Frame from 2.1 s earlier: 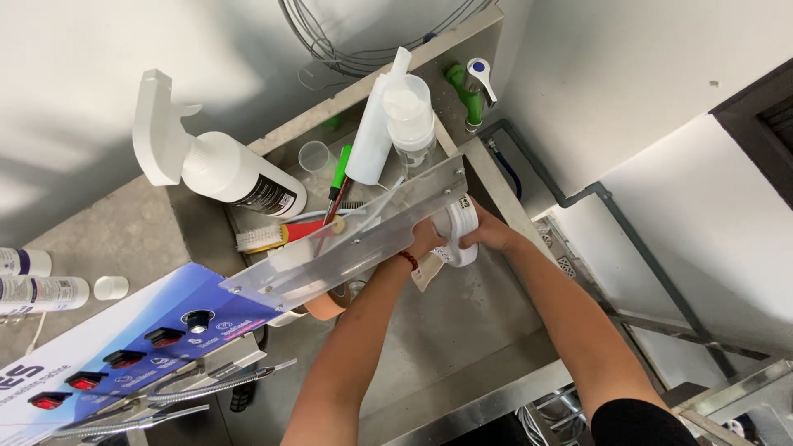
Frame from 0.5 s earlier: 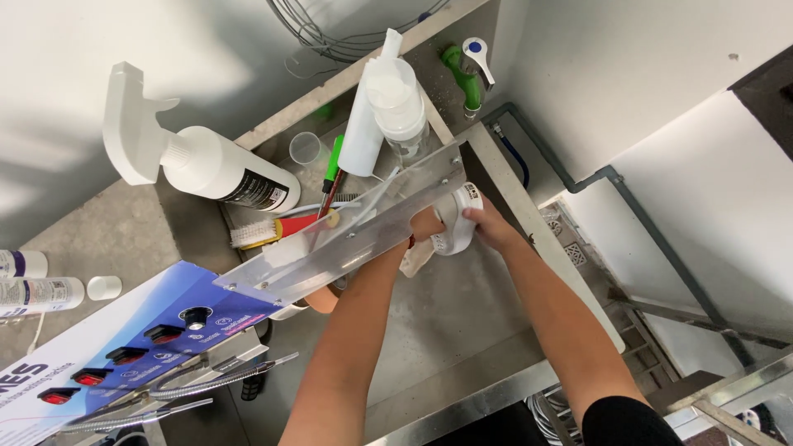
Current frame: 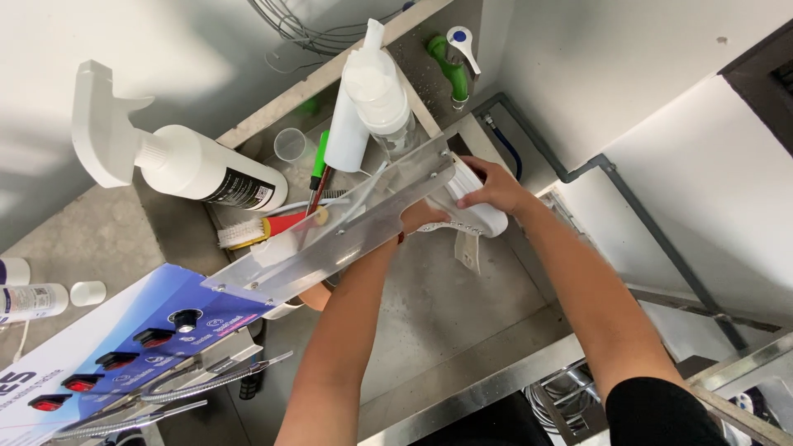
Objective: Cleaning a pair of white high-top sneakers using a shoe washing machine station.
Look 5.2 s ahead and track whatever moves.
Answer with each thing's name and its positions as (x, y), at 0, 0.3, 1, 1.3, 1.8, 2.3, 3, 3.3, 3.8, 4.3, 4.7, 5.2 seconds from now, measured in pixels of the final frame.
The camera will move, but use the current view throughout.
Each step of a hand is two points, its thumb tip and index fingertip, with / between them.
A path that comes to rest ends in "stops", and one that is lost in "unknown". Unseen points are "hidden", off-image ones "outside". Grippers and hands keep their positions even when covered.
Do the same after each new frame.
white high-top sneaker: (461, 207) (449, 206) (447, 221) (437, 215) (455, 216) (436, 206) (447, 215) (447, 213) (417, 217) (404, 219) (401, 223) (413, 207)
left hand: (437, 237)/(416, 185) (428, 237)/(406, 189) (422, 236)/(405, 198) (422, 239)/(404, 200) (430, 237)/(412, 187) (439, 242)/(426, 193) (442, 234)/(436, 185) (440, 233)/(428, 188) (397, 234)/(376, 205) (404, 242)/(381, 226) (414, 345)/(407, 332) (379, 396)/(373, 385)
right hand: (461, 208)/(456, 160) (449, 216)/(444, 174) (453, 222)/(449, 179) (441, 221)/(440, 177) (461, 232)/(463, 178) (448, 232)/(442, 175) (447, 238)/(437, 205) (453, 229)/(443, 193) (415, 221)/(413, 186) (416, 230)/(408, 201) (424, 238)/(413, 199) (423, 213)/(415, 188)

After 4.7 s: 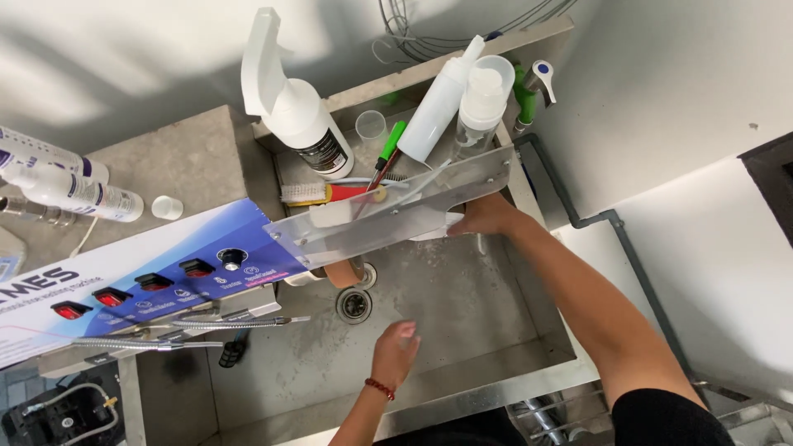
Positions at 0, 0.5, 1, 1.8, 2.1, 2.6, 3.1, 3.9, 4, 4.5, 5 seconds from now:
white high-top sneaker: (434, 221) (445, 210) (434, 216) (449, 242) (454, 232) (438, 238) (441, 235) (440, 236) (442, 235) (458, 244) (457, 246)
left hand: (418, 338)/(413, 325) (373, 381)/(368, 370) (383, 377)/(380, 365) (427, 233)/(418, 224) (433, 247)/(418, 231) (420, 263)/(402, 246) (421, 258)/(408, 250) (421, 257)/(409, 248) (425, 259)/(407, 251) (447, 214)/(446, 201) (433, 219)/(433, 215)
right hand: (453, 237)/(449, 201) (455, 216)/(449, 194) (460, 232)/(457, 181) (462, 251)/(456, 212) (487, 218)/(494, 178) (478, 191)/(470, 187) (482, 184)/(471, 184) (481, 192)/(473, 191) (482, 188)/(473, 190) (482, 172)/(470, 184) (481, 181)/(468, 191)

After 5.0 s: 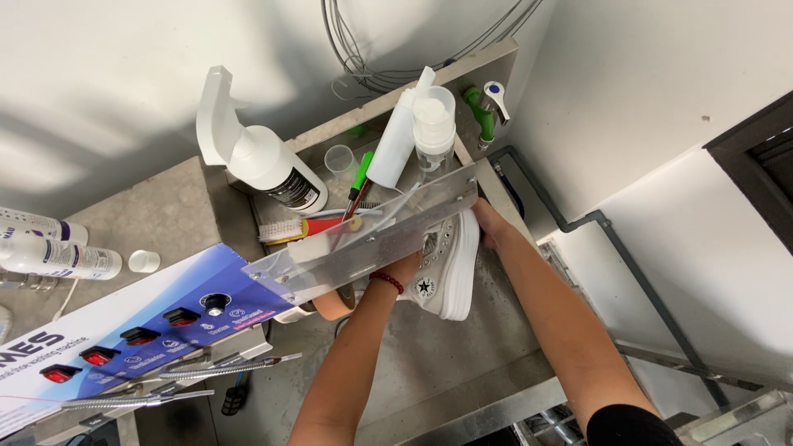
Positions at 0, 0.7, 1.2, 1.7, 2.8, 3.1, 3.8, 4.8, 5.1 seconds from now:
white high-top sneaker: (446, 263) (509, 236) (510, 343) (476, 368) (477, 308) (480, 313) (482, 233) (462, 251) (450, 248)
left hand: (419, 239)/(419, 235) (472, 242)/(472, 228) (499, 272)/(501, 267) (462, 332)/(480, 310) (477, 314)/(472, 312) (489, 305)/(495, 293) (476, 225)/(474, 212) (444, 262)/(431, 257) (430, 245)/(418, 255)
right hand: (461, 197)/(451, 208) (529, 196)/(521, 174) (538, 263)/(512, 262) (512, 295)/(486, 287) (487, 300)/(494, 256) (499, 275)/(516, 243) (500, 230)/(488, 229) (470, 237)/(459, 250) (462, 230)/(456, 242)

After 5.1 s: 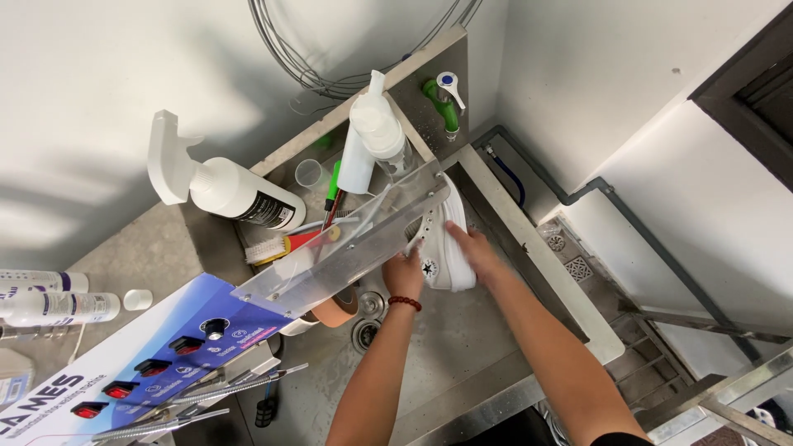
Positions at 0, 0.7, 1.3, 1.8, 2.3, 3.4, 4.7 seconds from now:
white high-top sneaker: (442, 242) (427, 241) (435, 220) (442, 219) (442, 220) (443, 224) (449, 227)
left hand: (421, 241)/(413, 252) (394, 237)/(387, 239) (406, 225)/(399, 229) (412, 224)/(407, 222) (415, 226)/(409, 221) (401, 270)/(390, 254) (437, 241)/(422, 220)
right hand: (449, 223)/(449, 234) (437, 237)/(439, 244) (444, 207)/(450, 209) (445, 201)/(457, 197) (446, 188)/(445, 204) (454, 263)/(442, 228) (459, 242)/(446, 202)

